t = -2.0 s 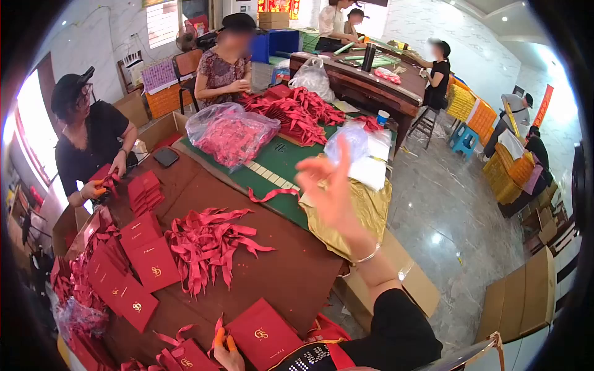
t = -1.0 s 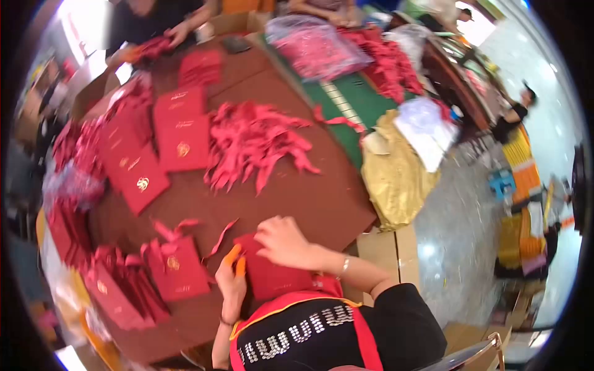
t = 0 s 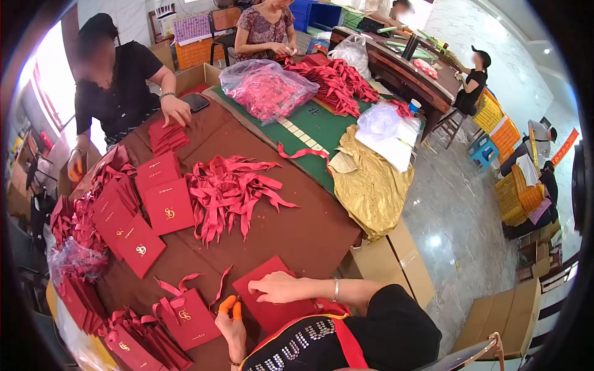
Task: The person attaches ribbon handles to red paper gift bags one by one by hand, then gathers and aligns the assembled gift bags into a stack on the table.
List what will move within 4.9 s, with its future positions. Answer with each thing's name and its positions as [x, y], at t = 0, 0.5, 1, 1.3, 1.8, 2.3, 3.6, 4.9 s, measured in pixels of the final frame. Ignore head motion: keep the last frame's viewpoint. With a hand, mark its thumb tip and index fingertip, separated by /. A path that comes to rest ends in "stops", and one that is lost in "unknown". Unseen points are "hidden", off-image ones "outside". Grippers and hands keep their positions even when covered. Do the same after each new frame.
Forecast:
pink-red ribbon handle: [222, 286] [222, 286] [222, 286] [222, 286] [222, 286] [185, 289] [202, 311] [206, 310]
left hand: [237, 304]/[231, 298] [238, 300]/[231, 292] [240, 298]/[234, 293] [236, 300]/[232, 295] [235, 302]/[231, 298] [204, 302]/[198, 298] [245, 304]/[240, 300] [252, 309]/[248, 302]
right hand: [258, 300]/[256, 292] [252, 294]/[244, 283] [251, 294]/[243, 286] [251, 294]/[242, 287] [250, 295]/[241, 288] [246, 296]/[240, 289] [251, 290]/[247, 290] [254, 296]/[248, 294]

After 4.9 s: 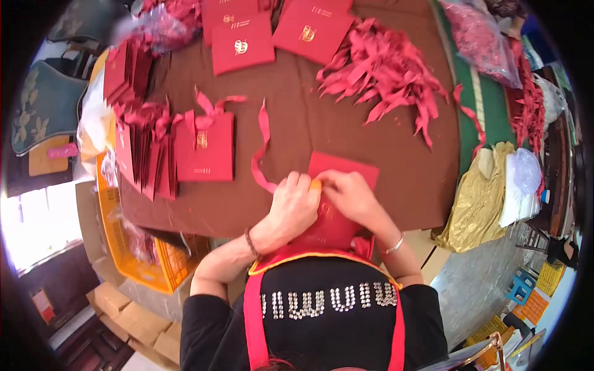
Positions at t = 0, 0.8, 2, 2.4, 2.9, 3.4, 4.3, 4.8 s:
red paper gift bag with gold logo: [327, 215] [325, 223] [322, 231] [314, 237] [316, 234] [323, 226] [326, 216] [332, 220]
pink-red ribbon handle: [259, 156] [268, 138] [275, 160] [277, 198] [283, 211] [304, 181] [290, 180] [279, 197]
left hand: [308, 197]/[312, 188] [303, 199]/[304, 186] [297, 192]/[310, 170] [297, 205]/[325, 181] [301, 210]/[330, 188] [292, 149]/[307, 126] [271, 189]/[274, 162] [258, 209]/[260, 200]
right hand: [324, 188]/[319, 179] [320, 199]/[309, 186] [314, 209]/[311, 198] [305, 220]/[306, 209] [312, 221]/[313, 211] [330, 201]/[325, 193] [331, 198]/[325, 184] [324, 204]/[327, 198]

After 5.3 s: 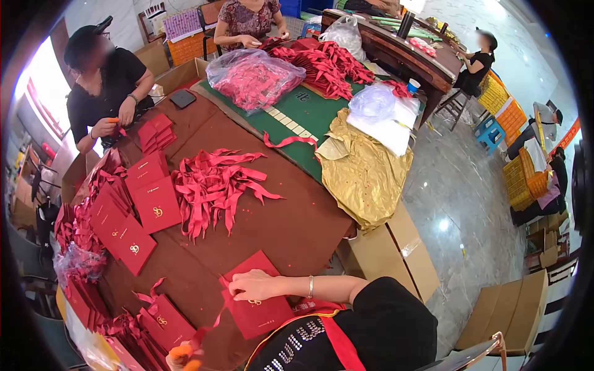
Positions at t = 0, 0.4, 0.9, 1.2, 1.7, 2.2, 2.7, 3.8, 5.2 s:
pink-red ribbon handle: [214, 324] [226, 331] [232, 302] [233, 301] hidden hidden hidden [233, 324] hidden
left hand: [195, 357]/[189, 349] [204, 348]/[203, 335] [228, 293]/[227, 287] [229, 293]/[228, 285] [234, 295]/[231, 289] [239, 304]/[238, 299] [239, 302]/[238, 298] [254, 300]/[251, 296] [250, 306]/[243, 301]
right hand: [239, 299]/[238, 294] [239, 305]/[238, 301] [248, 293]/[236, 286] [249, 292]/[233, 282] [246, 294]/[225, 282] [261, 300]/[252, 289] [266, 296]/[255, 290] [266, 293]/[265, 288] [258, 305]/[252, 297]

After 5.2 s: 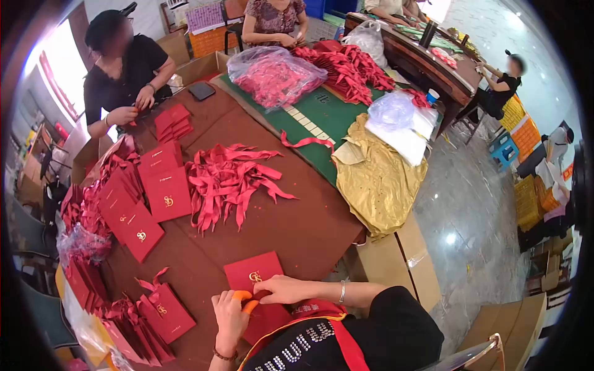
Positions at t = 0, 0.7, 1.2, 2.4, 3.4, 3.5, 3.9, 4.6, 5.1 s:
red paper gift bag with gold logo: [264, 315] [257, 322] [261, 325] [253, 318] [259, 322] [258, 322] [257, 324] [238, 278] [240, 281]
pink-red ribbon handle: hidden [239, 331] [248, 334] [251, 326] [262, 333] [261, 333] [246, 309] [221, 253] [226, 251]
left hand: [254, 303]/[247, 298] [245, 305]/[246, 292] [246, 306]/[238, 285] [236, 299]/[237, 303] [225, 283]/[236, 286] [224, 282]/[234, 286] [181, 264]/[189, 256] [252, 285]/[233, 261] [95, 266]/[100, 246]
right hand: [262, 303]/[256, 295] [252, 315]/[254, 305] [254, 317]/[257, 308] [249, 309]/[251, 301] [262, 300]/[249, 281] [264, 301]/[252, 283] [263, 303]/[248, 282] [255, 269]/[253, 253] [258, 278]/[254, 241]

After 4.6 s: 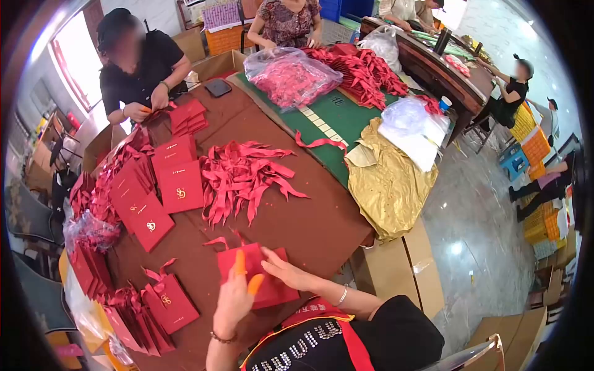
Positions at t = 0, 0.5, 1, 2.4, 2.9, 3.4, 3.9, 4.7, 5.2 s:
red paper gift bag with gold logo: [246, 272] [247, 275] [251, 282] [240, 285] [239, 285] [234, 287] [234, 289] [249, 298] [257, 298]
red paper gift bag with gold logo: [273, 281] [273, 281] [259, 297] [252, 305] [247, 313] stops
pink-red ribbon handle: [230, 247] [235, 245] [235, 251] [234, 252] [231, 252] [224, 249] [223, 248] [237, 262] [244, 269]
pink-red ribbon handle: hidden hidden hidden [215, 213] [198, 220] [159, 279] [154, 285] [188, 282] [192, 285]
left hand: [260, 279]/[242, 255] [103, 252]/[109, 232] [183, 248]/[181, 239] [219, 223]/[214, 220] [184, 234]/[189, 225] [153, 290]/[149, 277] [153, 296]/[152, 286] [222, 300]/[217, 293] [228, 302]/[224, 292]
right hand: [263, 264]/[262, 248] [266, 273]/[264, 237] [268, 273]/[259, 247] [262, 274]/[255, 256] [261, 268]/[256, 253] [234, 270]/[225, 255] [229, 284]/[220, 259] [240, 287]/[236, 273] [251, 282]/[250, 276]

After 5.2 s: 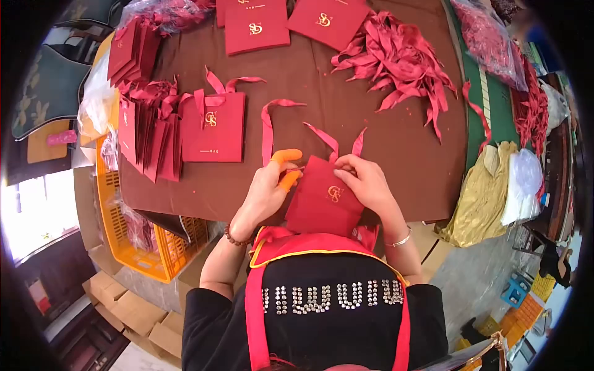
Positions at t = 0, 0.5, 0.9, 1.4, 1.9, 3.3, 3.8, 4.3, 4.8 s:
red paper gift bag with gold logo: [329, 193] [329, 196] [330, 199] [332, 202] [334, 210] [321, 219] [321, 218] [325, 217] [328, 205]
pink-red ribbon handle: [342, 152] [340, 155] [340, 155] [342, 156] [343, 158] [339, 174] [338, 177] [334, 174] [344, 166]
pink-red ribbon handle: [266, 125] [271, 129] [272, 131] [277, 135] [279, 141] [294, 139] [294, 143] [272, 197] [280, 202]
left hand: [295, 175]/[299, 160] [311, 174]/[312, 166] [314, 176]/[316, 170] [319, 179]/[319, 175] [320, 186]/[324, 180] [313, 193]/[324, 193] [314, 195]/[321, 195] [316, 153]/[314, 152] [307, 156]/[292, 149]
right hand: [339, 172]/[341, 164] [338, 171]/[336, 166] [335, 178]/[335, 168] [337, 183]/[337, 170] [337, 185]/[333, 173] [324, 208]/[321, 198] [327, 207]/[326, 199] [326, 203]/[325, 196] [335, 191]/[337, 180]

